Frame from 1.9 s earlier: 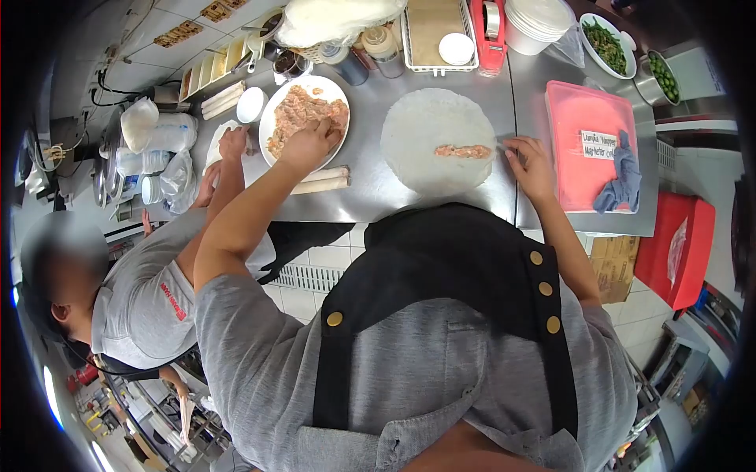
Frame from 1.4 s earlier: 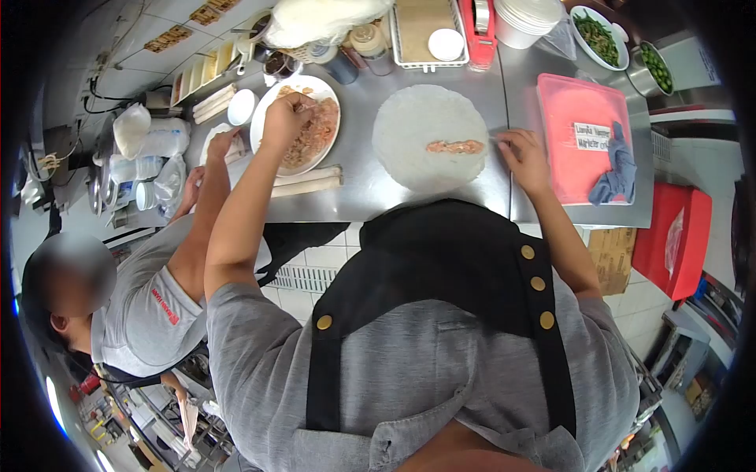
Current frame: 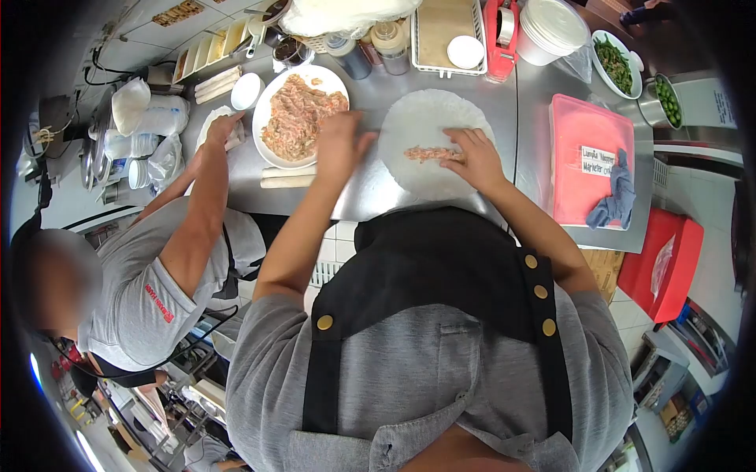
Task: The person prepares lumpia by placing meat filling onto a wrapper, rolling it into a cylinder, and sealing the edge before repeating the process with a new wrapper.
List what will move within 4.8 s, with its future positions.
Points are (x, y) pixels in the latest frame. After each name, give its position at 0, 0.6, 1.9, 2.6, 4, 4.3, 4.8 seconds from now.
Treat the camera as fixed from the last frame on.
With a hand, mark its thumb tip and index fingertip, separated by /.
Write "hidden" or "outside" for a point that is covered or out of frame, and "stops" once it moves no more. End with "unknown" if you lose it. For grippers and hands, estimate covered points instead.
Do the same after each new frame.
left hand: (372, 139)/(362, 113) (340, 145)/(338, 123) (413, 158)/(413, 151) (419, 162)/(417, 147) (349, 120)/(342, 96) (348, 119)/(348, 103) (424, 144)/(427, 132)
right hand: (444, 161)/(446, 133) (466, 159)/(468, 141) (422, 161)/(425, 150) (426, 165)/(430, 152) (437, 156)/(438, 140) (451, 154)/(449, 138) (475, 138)/(473, 130)

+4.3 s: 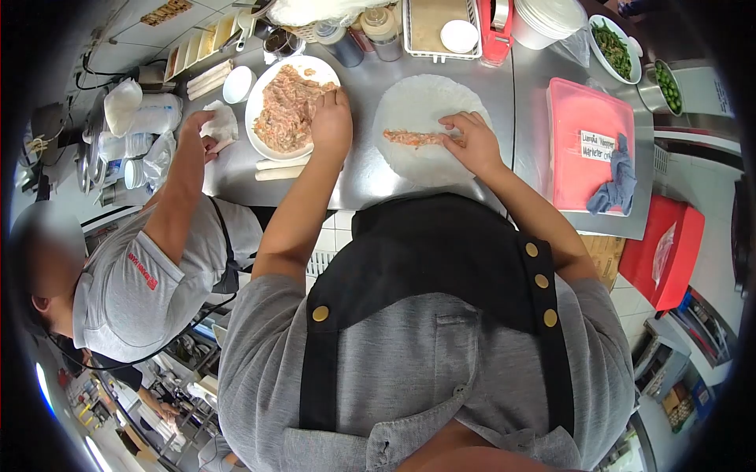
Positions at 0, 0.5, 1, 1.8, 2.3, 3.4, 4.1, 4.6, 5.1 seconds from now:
strip of raw meat filling: (426, 139) (438, 140) (445, 141) (447, 143) (446, 142) (430, 140) (434, 140) stops
left hand: (340, 107)/(340, 91) (417, 129)/(420, 117) (452, 145)/(457, 140) (464, 153)/(465, 140) (467, 147)/(466, 143) (404, 149)/(405, 136) (397, 143)/(392, 136) (394, 136)/(394, 115) (388, 134)/(394, 127)
right hand: (445, 139)/(444, 123) (471, 123)/(468, 115) (458, 153)/(460, 136) (477, 154)/(477, 140) (478, 153)/(479, 137) (457, 158)/(458, 135) (472, 152)/(475, 134) (480, 152)/(485, 140) (484, 152)/(487, 140)

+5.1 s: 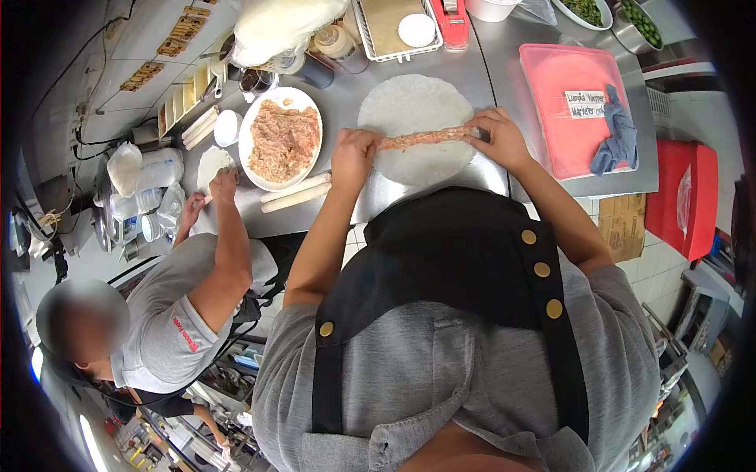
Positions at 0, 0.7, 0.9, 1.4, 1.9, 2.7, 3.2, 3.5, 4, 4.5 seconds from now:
round white lumpia wrapper: (417, 129) (417, 129) (417, 129) (412, 117) stops
left hand: (372, 144)/(376, 136) (413, 143)/(409, 135) (404, 141)/(401, 137) (402, 164)/(395, 143) (385, 142)/(383, 132) (458, 143)/(446, 115) (470, 144)/(463, 121) (444, 140)/(432, 124) (412, 144)/(399, 131) (418, 144)/(413, 124)
right hand: (469, 139)/(469, 126) (443, 141)/(441, 125) (442, 153)/(442, 141) (439, 148)/(438, 138) (449, 130)/(447, 120) (423, 81)/(408, 75) (417, 84)/(407, 83) (413, 98)/(402, 95) (412, 102)/(400, 94) (430, 138)/(425, 121)

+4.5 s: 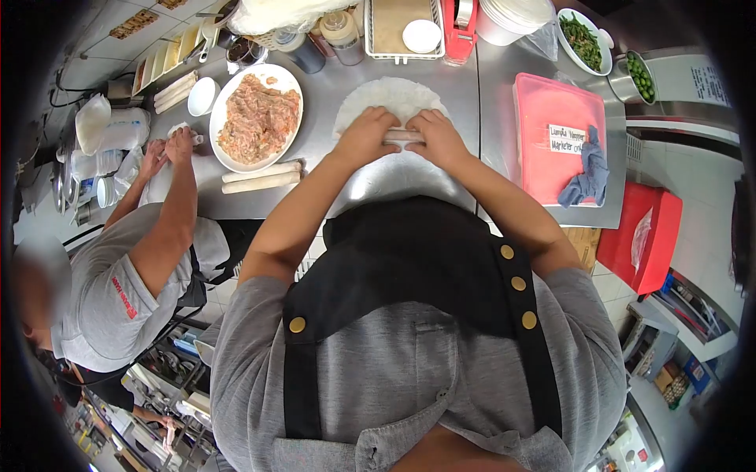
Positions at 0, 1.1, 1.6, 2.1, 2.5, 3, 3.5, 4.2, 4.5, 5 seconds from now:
round white lumpia wrapper: (395, 120) (399, 120) (397, 121) (395, 119) (393, 115) (391, 111) (391, 110) (392, 107) (393, 104) (388, 101)
left hand: (397, 148)/(396, 127) (369, 145)/(366, 132) (354, 147)/(358, 128) (356, 155)/(354, 125) (393, 153)/(399, 141) (387, 141)/(397, 127) (390, 132)/(397, 119) (372, 125)/(378, 106) (379, 122)/(382, 109) (364, 118)/(368, 98)
right hand: (410, 145)/(408, 127) (434, 147)/(435, 134) (439, 148)/(441, 133) (440, 145)/(446, 130) (410, 145)/(409, 139) (416, 142)/(411, 128) (415, 134)/(409, 119) (421, 126)/(409, 109) (422, 122)/(408, 105) (419, 117)/(407, 99)

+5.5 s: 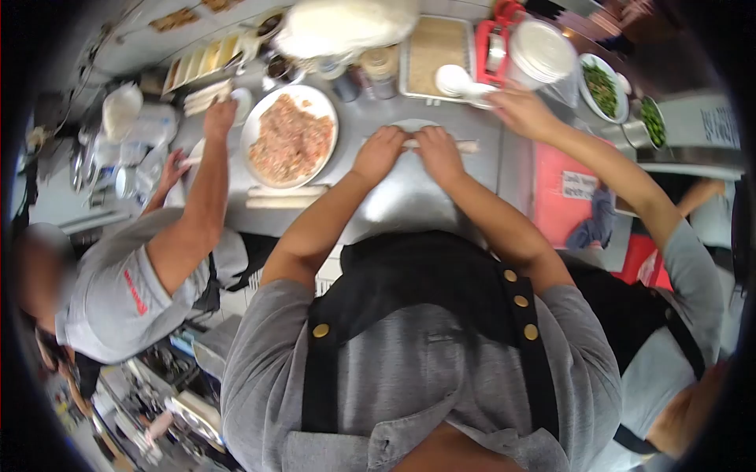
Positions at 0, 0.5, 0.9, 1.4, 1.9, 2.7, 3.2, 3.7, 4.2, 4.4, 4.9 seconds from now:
round white lumpia wrapper: (411, 140) (420, 179) (428, 177) (431, 178) (425, 177) (427, 177) stops
left hand: (405, 151)/(409, 137) (324, 114)/(316, 100) (252, 94)/(233, 109) (244, 97)/(233, 109) (362, 109)/(383, 131) (427, 162)/(456, 153) (378, 193)/(406, 183) (369, 197)/(399, 190) (378, 185)/(406, 171) (394, 176)/(422, 164) (422, 166)/(450, 152)
right hand: (415, 154)/(413, 138) (425, 189)/(417, 177) (427, 189)/(419, 180) (429, 193)/(417, 184) (434, 196)/(418, 183) stops

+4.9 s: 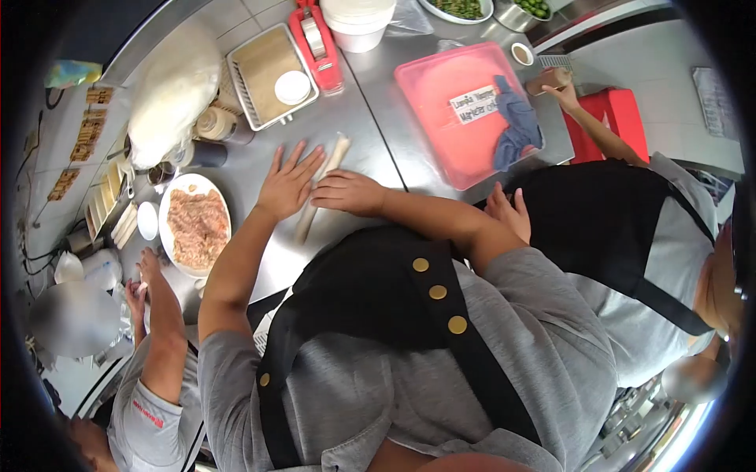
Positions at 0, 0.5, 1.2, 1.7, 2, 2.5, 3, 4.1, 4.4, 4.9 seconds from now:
round white lumpia wrapper: (321, 189) (316, 191) (306, 186) (297, 181) (291, 184) (266, 185) (272, 165) (292, 193) (301, 209) (299, 204)
left hand: (307, 182)/(322, 155) (312, 219)/(297, 201) (305, 212)/(298, 202) (295, 204)/(295, 197) (289, 211)/(279, 198) (258, 203)/(236, 191) (155, 225)/(151, 216) (296, 212)/(271, 205) (296, 229)/(289, 224) (321, 218)/(289, 216)
right hand: (333, 204)/(316, 202) (334, 193)/(321, 189) (325, 181)/(308, 179) (309, 177)/(293, 172) (305, 176)/(289, 171) (266, 206)/(239, 184) (246, 178)/(247, 166) (269, 204)/(287, 198) (276, 226)/(291, 210) (271, 231)/(283, 204)

